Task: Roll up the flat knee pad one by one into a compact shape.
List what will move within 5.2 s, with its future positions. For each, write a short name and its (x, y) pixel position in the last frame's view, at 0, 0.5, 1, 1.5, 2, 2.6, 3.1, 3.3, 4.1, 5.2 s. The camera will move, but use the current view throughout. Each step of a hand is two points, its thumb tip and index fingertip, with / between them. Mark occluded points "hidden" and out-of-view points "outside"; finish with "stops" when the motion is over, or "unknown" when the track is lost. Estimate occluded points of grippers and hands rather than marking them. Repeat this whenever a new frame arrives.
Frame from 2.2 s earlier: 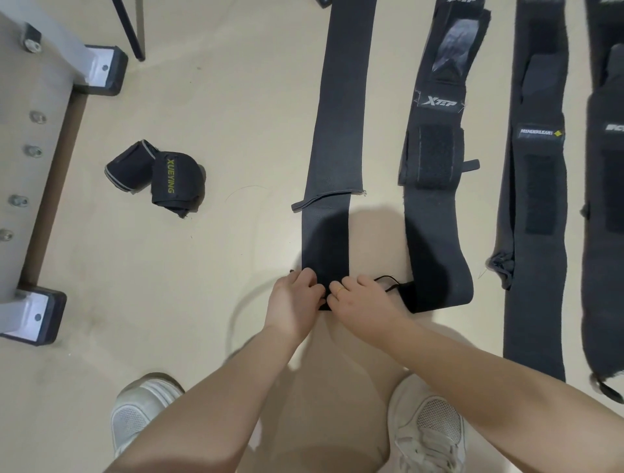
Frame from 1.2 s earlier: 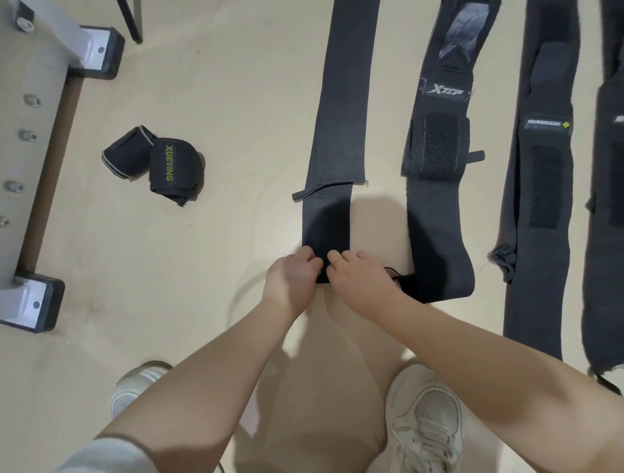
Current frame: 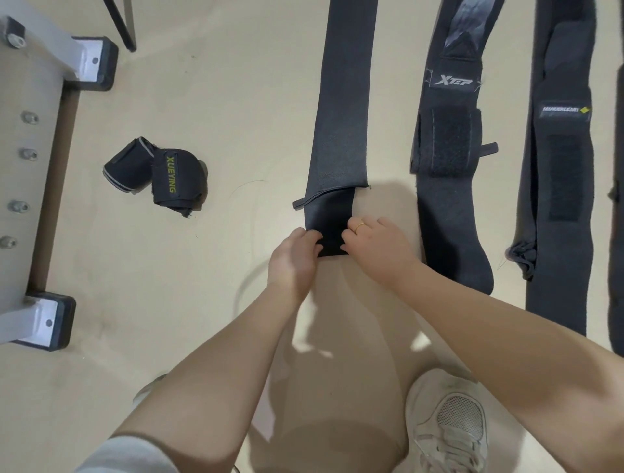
black XUEYING knee wrap: (342, 127) (347, 131) (348, 131) (345, 128) (345, 122) (345, 108) (344, 103) (345, 102) (325, 148) outside
left hand: (314, 240)/(316, 236) (319, 255)/(315, 250) (321, 245)/(320, 244) (319, 244)/(311, 248) (328, 220)/(324, 221) (323, 208)/(324, 200) (324, 186)/(322, 176) (323, 170)/(320, 167) (299, 174)/(286, 142) unknown
right hand: (360, 262)/(362, 251) (342, 244)/(351, 234) (358, 213)/(358, 193) (345, 197)/(338, 196) (349, 249)/(350, 237) (355, 225)/(355, 225) (350, 178)/(354, 171) (343, 194)/(356, 187) (338, 129)/(330, 131) unknown

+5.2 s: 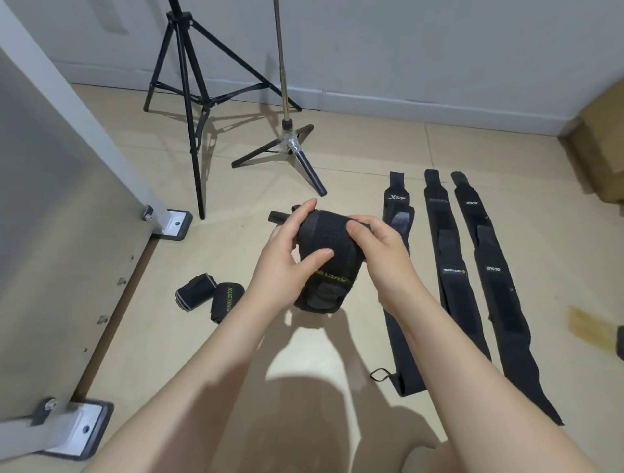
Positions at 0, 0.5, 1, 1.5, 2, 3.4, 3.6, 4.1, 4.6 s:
black XUEYING knee wrap: (327, 258) (331, 264) (329, 262) (327, 260) (335, 265) (306, 255) (303, 256) (301, 263) (300, 258)
left hand: (334, 249)/(319, 196) (321, 243)/(320, 221) (319, 236)/(310, 210) (324, 246)/(307, 199) (318, 254)/(304, 235) (302, 263)/(302, 232) (301, 258)/(295, 233) (295, 253)/(285, 236) (294, 244)/(278, 226)
right hand: (348, 222)/(339, 219) (336, 240)/(341, 224) (338, 237)/(346, 203) (349, 220)/(336, 227) (335, 246)/(336, 220) (340, 265)/(331, 254) (340, 265)/(338, 266) (336, 258)/(336, 258) (338, 253)/(336, 255)

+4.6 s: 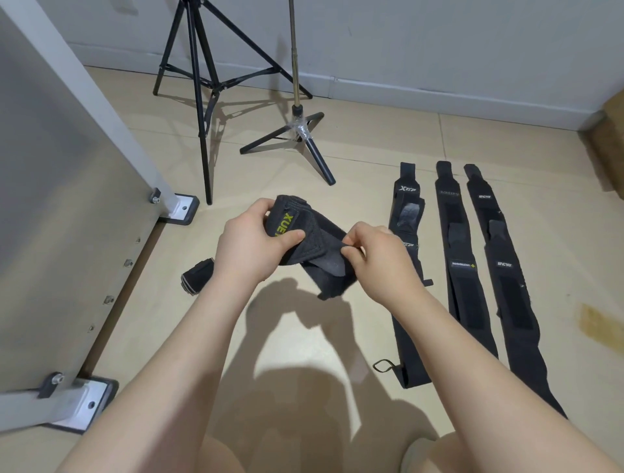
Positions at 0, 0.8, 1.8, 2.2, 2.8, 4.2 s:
black XUEYING knee wrap: (307, 241) (313, 242) (328, 233) (321, 227) (317, 235) (335, 223)
left hand: (302, 227)/(286, 208) (304, 226)/(285, 205) (311, 221)/(314, 211) (308, 224)/(297, 217) (309, 226)/(300, 222) (330, 225)/(313, 206)
right hand: (347, 237)/(344, 240) (347, 244)/(342, 250) (360, 224)/(362, 222) (362, 230)/(363, 225) (352, 228)/(342, 228) (337, 240)/(353, 189)

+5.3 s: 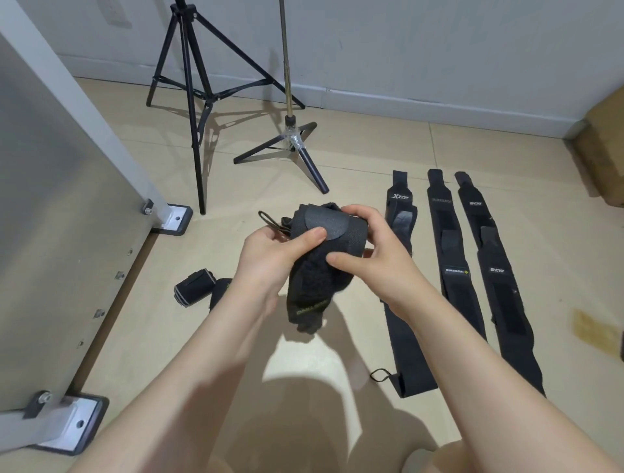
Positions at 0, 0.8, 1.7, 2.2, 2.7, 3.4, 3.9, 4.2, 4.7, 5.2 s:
black XUEYING knee wrap: (324, 254) (335, 265) (331, 257) (338, 245) (329, 248) (328, 240) (314, 250) (316, 246) (316, 236) (341, 238)
left hand: (323, 234)/(308, 225) (323, 236)/(328, 236) (329, 235)/(317, 238) (328, 246)/(318, 232) (327, 239)/(322, 247) (319, 237)/(321, 227) (327, 243)/(310, 236) (306, 223)/(318, 230) (330, 239)/(297, 222) (313, 229)/(318, 229)
right hand: (327, 255)/(338, 209) (341, 236)/(354, 216) (333, 263)/(348, 212) (356, 220)/(351, 236) (328, 251)/(336, 221) (378, 211)/(362, 218) (332, 243)/(338, 256) (334, 247)/(335, 248) (335, 235)/(335, 231) (331, 233)/(352, 228)

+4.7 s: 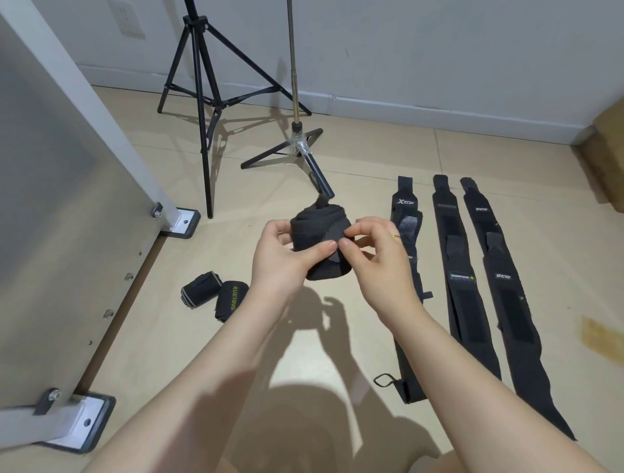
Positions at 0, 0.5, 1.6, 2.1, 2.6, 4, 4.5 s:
black XUEYING knee wrap: (322, 239) (346, 241) (286, 301) (278, 311) stops
black XTEP knee wrap: (411, 268) (411, 268) (411, 268) (411, 268) (431, 279) (447, 275) (408, 250)
left hand: (335, 242)/(303, 225) (318, 232)/(323, 232) (294, 297)/(280, 294) (279, 307)/(266, 290) (355, 308)/(361, 291) (361, 309)/(353, 308) (359, 322)/(369, 283)
right hand: (340, 238)/(340, 234) (336, 236)/(357, 231) (297, 301)/(294, 298) (324, 319)/(315, 317) (398, 302)/(400, 287) (368, 305)/(365, 291) (376, 253)/(378, 232)

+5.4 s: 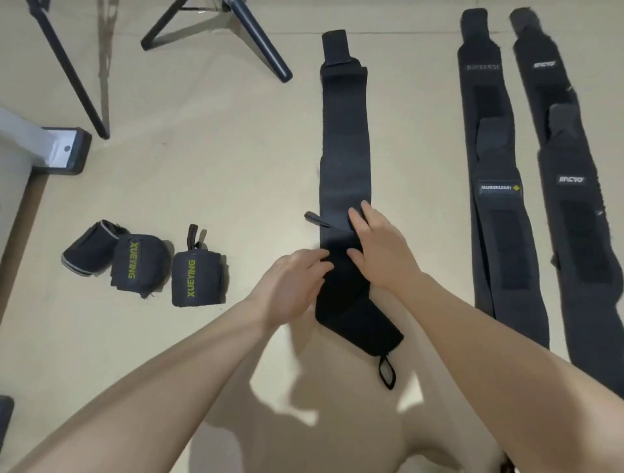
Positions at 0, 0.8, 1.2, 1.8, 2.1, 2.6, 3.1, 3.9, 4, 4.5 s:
black XTEP knee wrap: (345, 200) (351, 226) (358, 235) (355, 232) (351, 247) (344, 230) (344, 239) stops
left hand: (319, 278)/(326, 269) (341, 275)/(335, 262) (352, 242)/(351, 211) (338, 267)/(344, 260) (339, 300)/(357, 280) (346, 310)/(355, 273) (352, 358)/(356, 352) (355, 380)/(356, 373) (352, 380)/(355, 376) (347, 399)/(346, 399)
right hand: (349, 244)/(353, 206) (364, 386)/(352, 369) (348, 377)/(346, 354) (373, 368)/(373, 363) (378, 385)/(356, 379) (383, 351)/(368, 336) (383, 403)/(377, 404) (380, 382)/(382, 380) (392, 402)/(390, 395) (366, 378)/(368, 368)

